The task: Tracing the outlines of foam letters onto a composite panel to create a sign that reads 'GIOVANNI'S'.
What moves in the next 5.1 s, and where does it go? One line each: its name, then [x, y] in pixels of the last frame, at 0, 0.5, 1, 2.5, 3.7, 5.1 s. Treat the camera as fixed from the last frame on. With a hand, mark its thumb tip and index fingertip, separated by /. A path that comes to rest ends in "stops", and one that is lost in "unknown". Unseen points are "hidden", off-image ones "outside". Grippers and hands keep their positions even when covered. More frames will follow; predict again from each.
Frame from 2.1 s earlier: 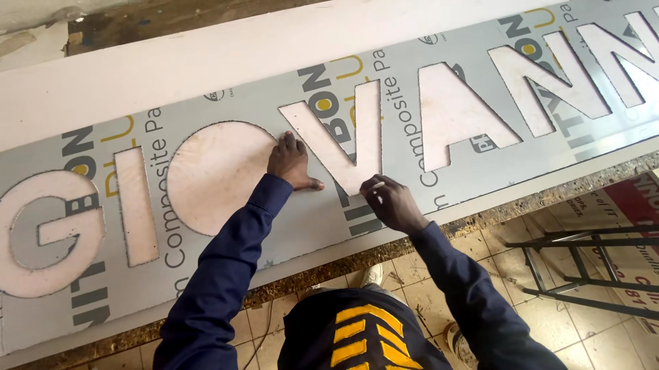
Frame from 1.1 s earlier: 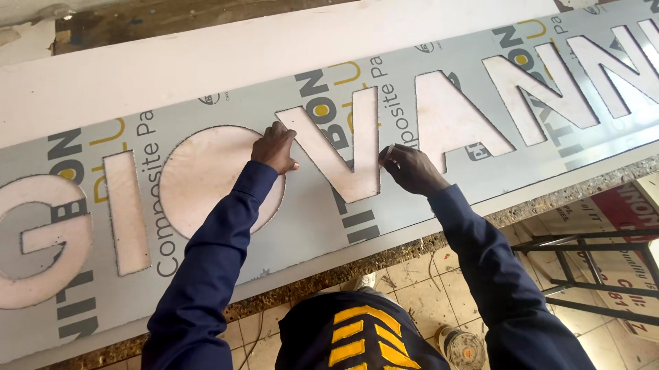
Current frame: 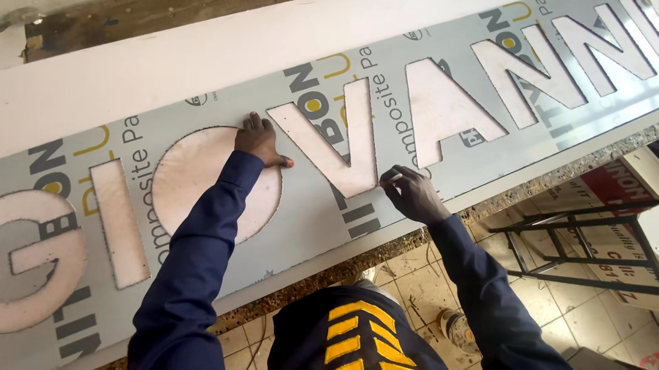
short light-colored pencil: [393, 179] [399, 188] [391, 185] [390, 139] [388, 129] [385, 99]
left hand: [296, 165]/[264, 121] [294, 165]/[265, 123] [280, 152]/[260, 116] stops
right hand: [383, 184]/[381, 182] [383, 187]/[383, 185] [376, 186]/[374, 183] [375, 145]/[374, 144] [377, 136]/[378, 139] [375, 108]/[373, 110]

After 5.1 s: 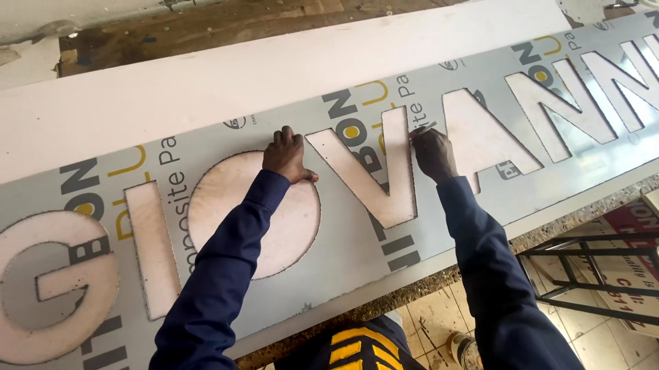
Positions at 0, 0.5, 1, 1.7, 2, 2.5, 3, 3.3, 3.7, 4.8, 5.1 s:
short light-colored pencil: [425, 128] [424, 125] [424, 117] [422, 105] [421, 100] [421, 96] [420, 94] [420, 94] [424, 92] [401, 98] [397, 99]
right hand: [415, 137]/[411, 138] [413, 131]/[409, 132] [413, 123]/[409, 123] [412, 111]/[408, 113] [412, 106]/[407, 109] [410, 100]/[408, 105] [409, 96]/[407, 100] [410, 97]/[406, 100] [412, 96]/[408, 102] [393, 102]/[389, 105] [384, 101]/[383, 107]

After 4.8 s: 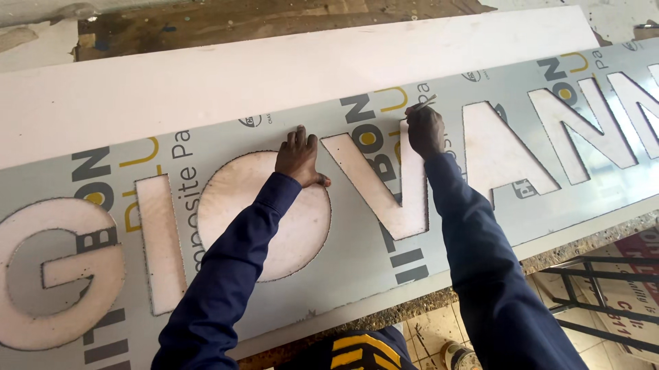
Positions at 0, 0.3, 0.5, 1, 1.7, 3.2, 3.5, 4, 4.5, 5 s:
short light-colored pencil: [420, 107] [416, 108] [416, 108] [416, 115] [417, 133] [421, 164] [422, 167] [421, 174] [419, 185] [421, 192]
right hand: [412, 110]/[407, 112] [403, 109]/[401, 114] [403, 111]/[401, 116] [403, 119]/[401, 123] [406, 135]/[402, 138] [406, 170]/[404, 172] [405, 172]/[405, 174] [408, 180]/[404, 180] [409, 188]/[406, 189] [408, 195]/[406, 196]

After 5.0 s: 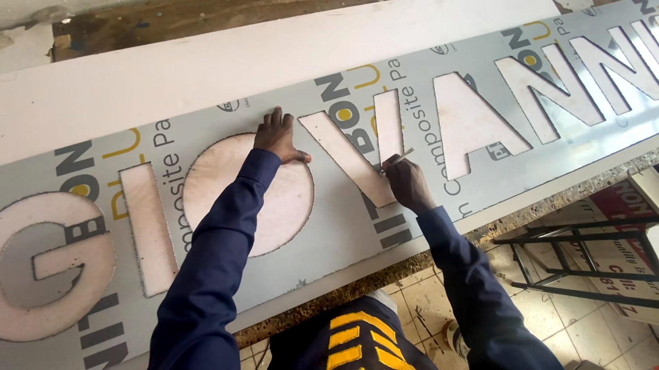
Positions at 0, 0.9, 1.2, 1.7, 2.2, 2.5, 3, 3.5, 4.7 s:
short light-colored pencil: [397, 160] [401, 172] [399, 171] [392, 163] [383, 155] [376, 148] [367, 137] [355, 126] [329, 100]
right hand: [386, 164]/[384, 166] [385, 174]/[382, 174] [384, 173]/[382, 173] [379, 169]/[377, 165] [374, 164]/[368, 160] [368, 159]/[362, 156] [360, 147]/[354, 144] [350, 136]/[345, 133] [326, 111]/[321, 109]

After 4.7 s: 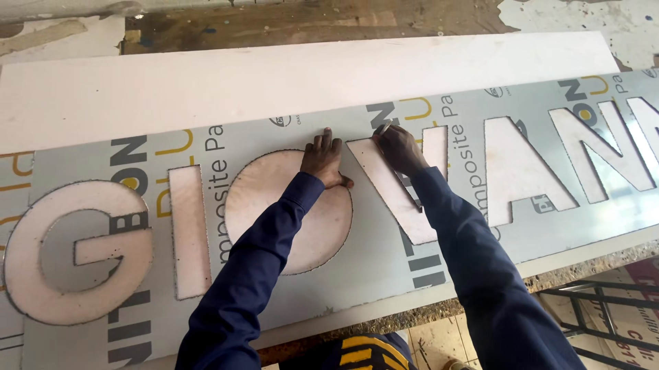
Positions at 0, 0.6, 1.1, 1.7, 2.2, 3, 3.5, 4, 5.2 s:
short light-colored pencil: [384, 129] [381, 130] [383, 130] [405, 156] [425, 184] [441, 197] [447, 207] [447, 210] [548, 148]
left hand: [353, 189]/[335, 148] [353, 186]/[335, 148] [353, 190]/[335, 149] [353, 188]/[336, 148] [354, 186]/[336, 148] [355, 187]/[338, 147] [356, 188]/[340, 147] [369, 174]/[355, 149] [477, 168]/[479, 137]
right hand: [379, 140]/[374, 137] [373, 136]/[368, 134] [375, 139]/[371, 134] [397, 164]/[392, 162] [417, 194]/[414, 193] [426, 208]/[424, 202] [431, 213]/[428, 209] [435, 215]/[434, 215] [532, 146]/[527, 143]

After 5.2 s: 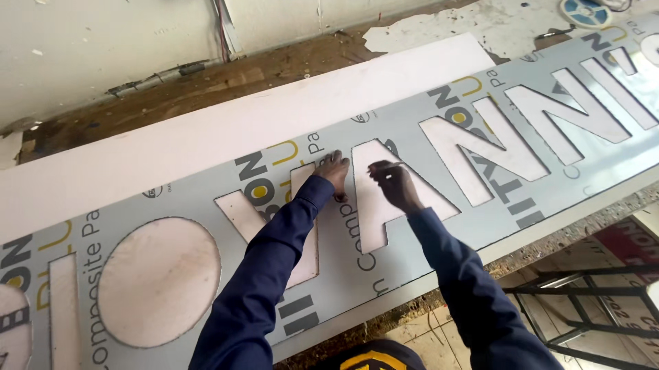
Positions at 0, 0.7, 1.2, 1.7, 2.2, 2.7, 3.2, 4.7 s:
short light-colored pencil: [386, 168] [365, 145] [387, 137] [386, 134] [373, 136] [361, 138] [366, 147] [368, 182]
left hand: [345, 196]/[344, 166] [339, 188]/[346, 159] [338, 185]/[344, 159] [338, 184]/[345, 160] [339, 187]/[345, 160] [340, 185]/[346, 159] [344, 187]/[347, 161] [340, 193]/[341, 180]
right hand: [368, 170]/[367, 167] [358, 148]/[353, 150] [380, 139]/[375, 140] [378, 135]/[374, 137] [365, 138]/[364, 137] [355, 142]/[354, 144] [355, 155]/[355, 155] [359, 187]/[358, 189]

